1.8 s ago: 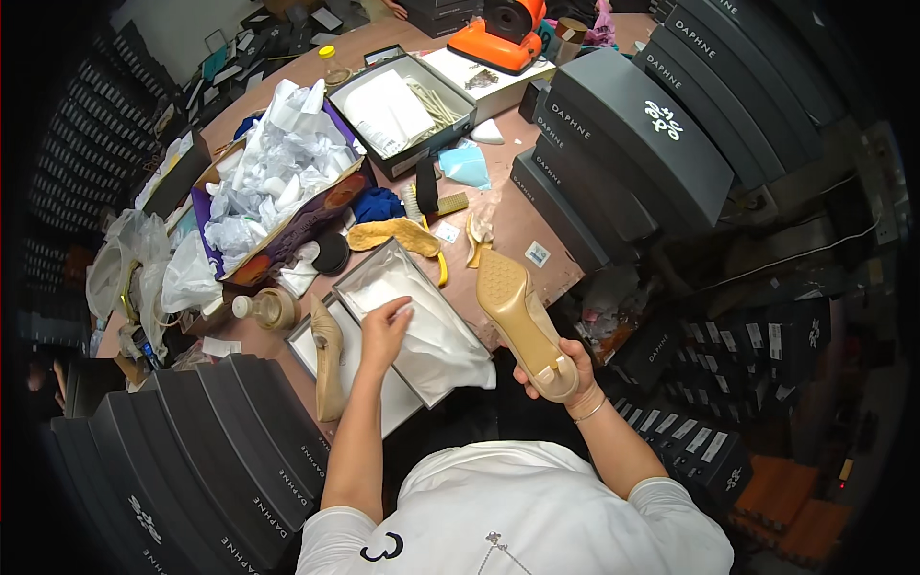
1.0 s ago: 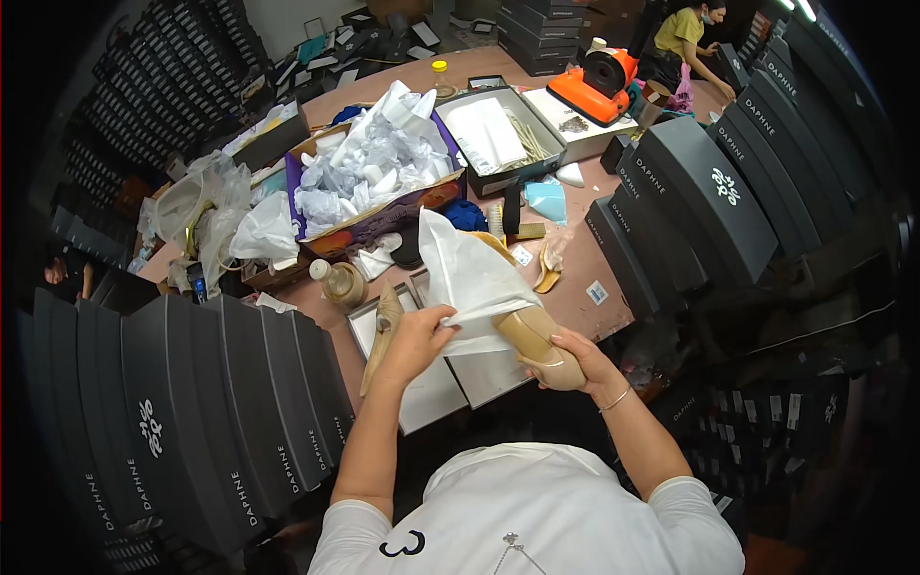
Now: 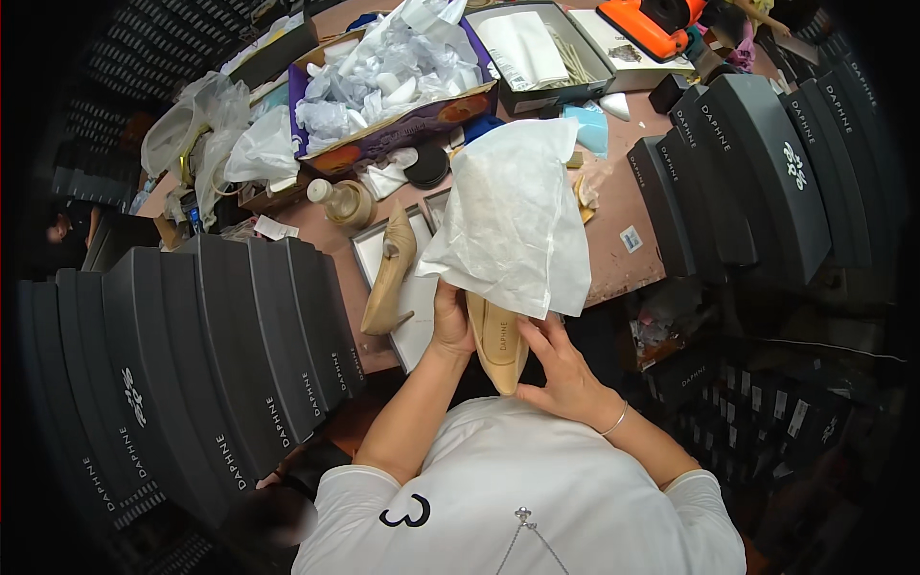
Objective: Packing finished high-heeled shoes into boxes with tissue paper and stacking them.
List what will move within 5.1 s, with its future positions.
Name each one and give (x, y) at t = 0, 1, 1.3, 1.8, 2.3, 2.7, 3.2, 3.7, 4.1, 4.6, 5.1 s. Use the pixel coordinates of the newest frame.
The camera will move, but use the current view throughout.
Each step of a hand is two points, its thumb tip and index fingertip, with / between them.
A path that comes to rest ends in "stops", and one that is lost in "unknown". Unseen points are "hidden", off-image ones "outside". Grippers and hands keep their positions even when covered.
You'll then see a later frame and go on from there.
beige high-heeled shoe: (496, 323) (599, 257) hidden hidden hidden hidden hidden hidden hidden hidden hidden
beige high-heeled shoe: (391, 273) (391, 273) (391, 273) (391, 273) (391, 273) (391, 273) (391, 273) (411, 273) (510, 210) (536, 236) (545, 234)
white tissue shoe bag: (515, 218) (605, 236) (609, 224) (600, 212) (612, 195) stops
white tissue shoe bag: (504, 325) (504, 325) (504, 325) (504, 325) (494, 270) (491, 299) (438, 364) (420, 409) (402, 262) (431, 250) (416, 238)
left hand: (450, 266)/(480, 245) (595, 330)/(628, 301) (609, 299)/(634, 265) (619, 292)/(640, 269) (485, 214)/(480, 210) (520, 340)/(516, 332) (419, 383)/(410, 371) (374, 412)/(369, 415) (397, 311)/(382, 315) (405, 288)/(395, 273) (388, 273)/(382, 262)
right hand: (509, 394)/(515, 320) (608, 300)/(607, 275) (616, 271)/(604, 253) (618, 246)/(608, 230) (602, 282)/(602, 259) (527, 274)/(525, 261) (443, 330)/(443, 307) (424, 339)/(432, 317) (513, 319)/(515, 286) (619, 275)/(571, 247) (641, 278)/(598, 256)

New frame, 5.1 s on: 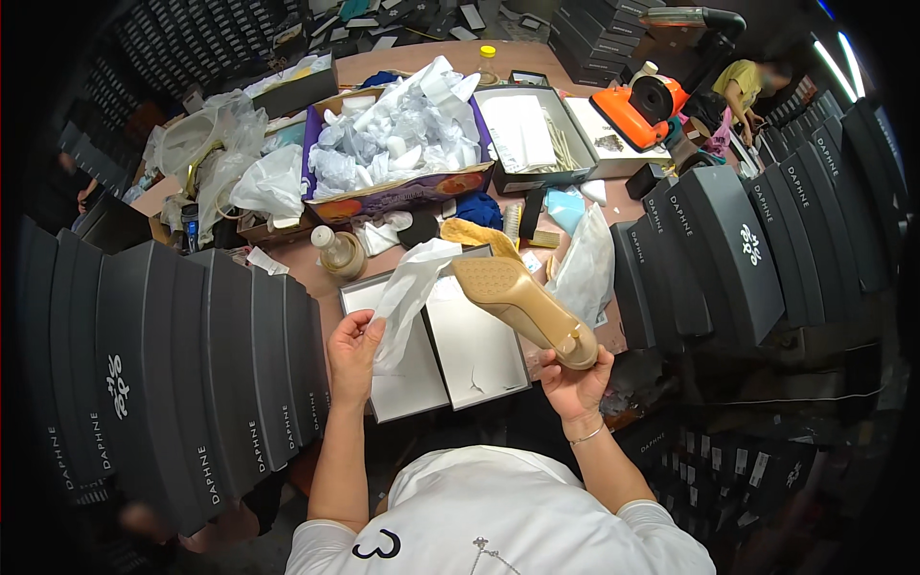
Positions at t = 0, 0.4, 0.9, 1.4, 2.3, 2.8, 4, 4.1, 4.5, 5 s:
beige high-heeled shoe: (523, 305) (553, 318) (544, 332) (536, 303) (439, 333) (452, 333) (456, 370) (460, 370) (463, 368) (500, 326)
white tissue shoe bag: (410, 295) (437, 299) (439, 300) (436, 296) (429, 280) (404, 304) (411, 313) (413, 309) (425, 301) (435, 307)
small beige cleaning pad: hidden hidden hidden hidden hidden (558, 280) (467, 402) (471, 406) (489, 352) (557, 232)
left hand: (382, 323)/(375, 312) (435, 345)/(430, 331) (450, 353)/(446, 340) (418, 342)/(409, 340) (401, 330)/(444, 302) (435, 323)/(470, 318) (432, 347)/(475, 349) (433, 348)/(475, 354) (442, 343)/(488, 354) (482, 321)/(519, 329)
right hand: (606, 346)/(569, 325) (619, 368)/(585, 344) (606, 383)/(564, 342) (607, 340)/(580, 322) (528, 363)/(492, 357) (557, 280)/(568, 268) (474, 390)/(457, 377) (477, 394)/(458, 381) (493, 366)/(485, 349) (536, 360)/(517, 336)

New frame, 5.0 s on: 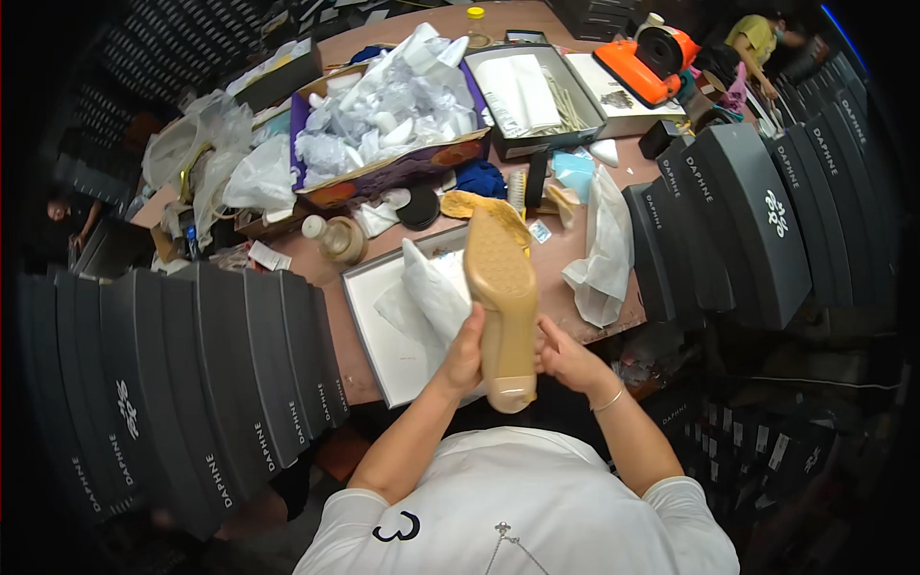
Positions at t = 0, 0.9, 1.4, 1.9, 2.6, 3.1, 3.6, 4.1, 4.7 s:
beige high-heeled shoe: (505, 306) (511, 426) (492, 384) (496, 392) (463, 338) hidden hidden hidden hidden
white tissue shoe bag: (428, 295) (425, 316) (408, 319) (433, 365) (455, 348) (383, 328) (509, 275) (465, 305) (477, 361)
left hand: (480, 306)/(523, 310) (414, 360)/(416, 346) (419, 340)/(422, 325) (454, 401)/(464, 388) (487, 424)/(502, 414) (365, 367)/(373, 347) (442, 322)/(434, 284) (488, 343)/(487, 329) (538, 292)/(540, 285)
right hand: (542, 344)/(524, 315) (547, 460)/(526, 424) (541, 398)/(505, 396) (496, 387)/(486, 362) (483, 346)/(459, 336) (425, 397)/(424, 355) (504, 304)/(506, 270) (476, 360)/(477, 336) (641, 240)/(635, 228)

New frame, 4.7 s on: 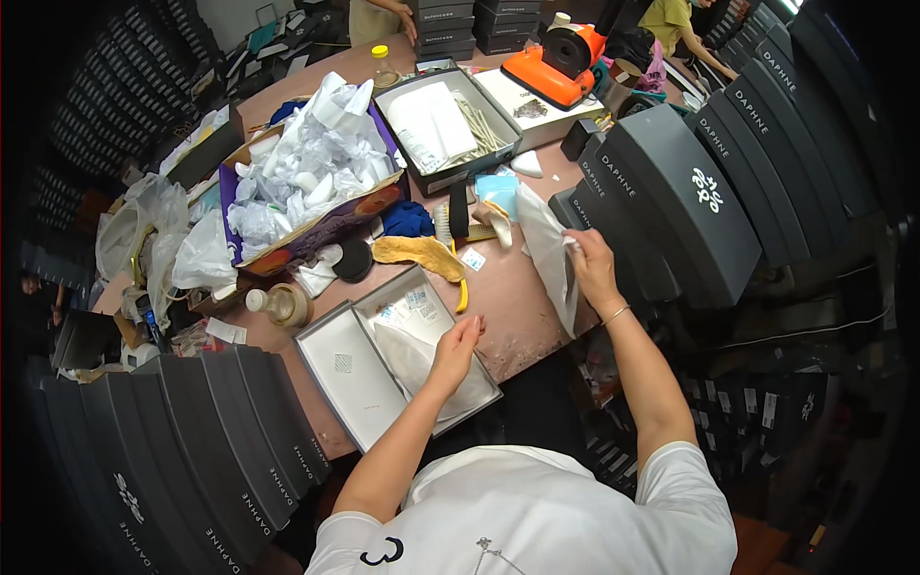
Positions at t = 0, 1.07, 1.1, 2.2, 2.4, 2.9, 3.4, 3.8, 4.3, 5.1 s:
white tissue shoe bag: (551, 256) (437, 334) (441, 342) hidden hidden hidden hidden hidden (432, 331) (432, 331)
gray shoebox with white interior: (425, 349) (425, 349) (425, 349) (398, 315) (406, 318) (377, 231) (380, 179) (381, 312) (431, 329) (427, 340)
gray shoebox lid: (354, 379) (354, 379) (354, 379) (354, 379) (354, 379) (354, 379) (354, 379) (354, 379) (355, 380) (368, 428)
left hand: (479, 322)/(482, 314) (392, 303)/(397, 273) (399, 307)/(402, 277) (379, 389)/(369, 370) (340, 350)/(339, 326) (280, 321)/(293, 278) (261, 351)/(48, 261) (372, 366)/(284, 353) (358, 434)/(343, 429) (389, 379)/(375, 353)
right hand: (573, 249)/(564, 238) (478, 388)/(487, 373) (475, 392)/(484, 379) (397, 296)/(402, 276) (404, 300)/(409, 281) (356, 197)/(374, 179) outside (386, 355)/(399, 327) (459, 411)/(459, 402) (505, 448)/(508, 438)

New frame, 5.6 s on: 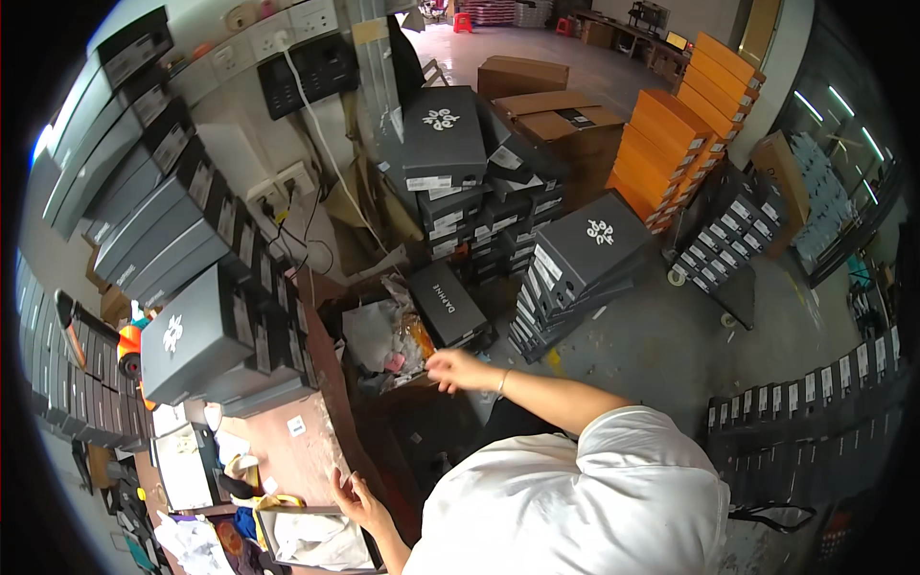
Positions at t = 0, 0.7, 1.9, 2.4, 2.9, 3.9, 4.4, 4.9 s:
gray shoebox with white interior: hidden hidden (568, 123) (600, 143) (350, 321) (305, 460) (292, 471) (292, 471)
gray shoebox lid: hidden (537, 144) (576, 109) (643, 110) (337, 273) (294, 462) (218, 444) (230, 447)
left hand: (351, 479)/(334, 470) (492, 259)/(477, 251) (493, 218)/(484, 223) (562, 187)/(531, 155) (385, 410)/(340, 418) (336, 485)/(342, 485) (336, 538)/(331, 558) (345, 532)/(354, 551)
right hand: (430, 373)/(428, 368) (587, 174)/(587, 175) (605, 140)/(598, 141) (585, 179)/(567, 179) (414, 295)/(398, 326) (307, 433)/(312, 429) (248, 446)/(233, 440) (316, 529)/(291, 536)

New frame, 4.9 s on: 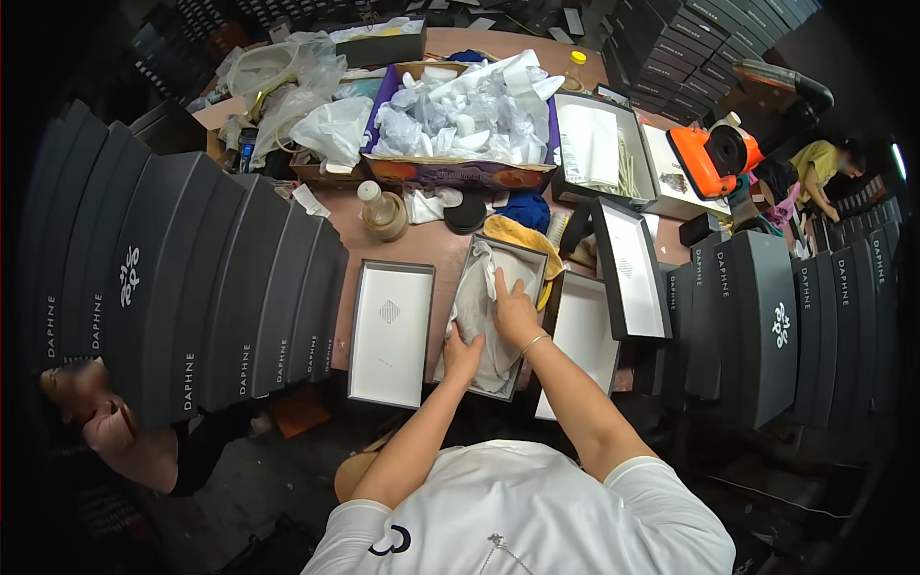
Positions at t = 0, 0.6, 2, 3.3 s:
white tissue shoe bag: (483, 312) (578, 364) (605, 378) (605, 378)
gray shoebox with white interior: (492, 315) (492, 315) (544, 332) (621, 319)
gray shoebox with white interior: (581, 345) (581, 345) (581, 345) (498, 331)
left hand: (483, 338)/(452, 323) (575, 411)/(565, 392) (501, 415)/(475, 346) (465, 361)/(451, 344)
right hand: (499, 308)/(500, 270) (604, 355)/(597, 325) (507, 370)/(508, 351) (678, 351)/(661, 336)

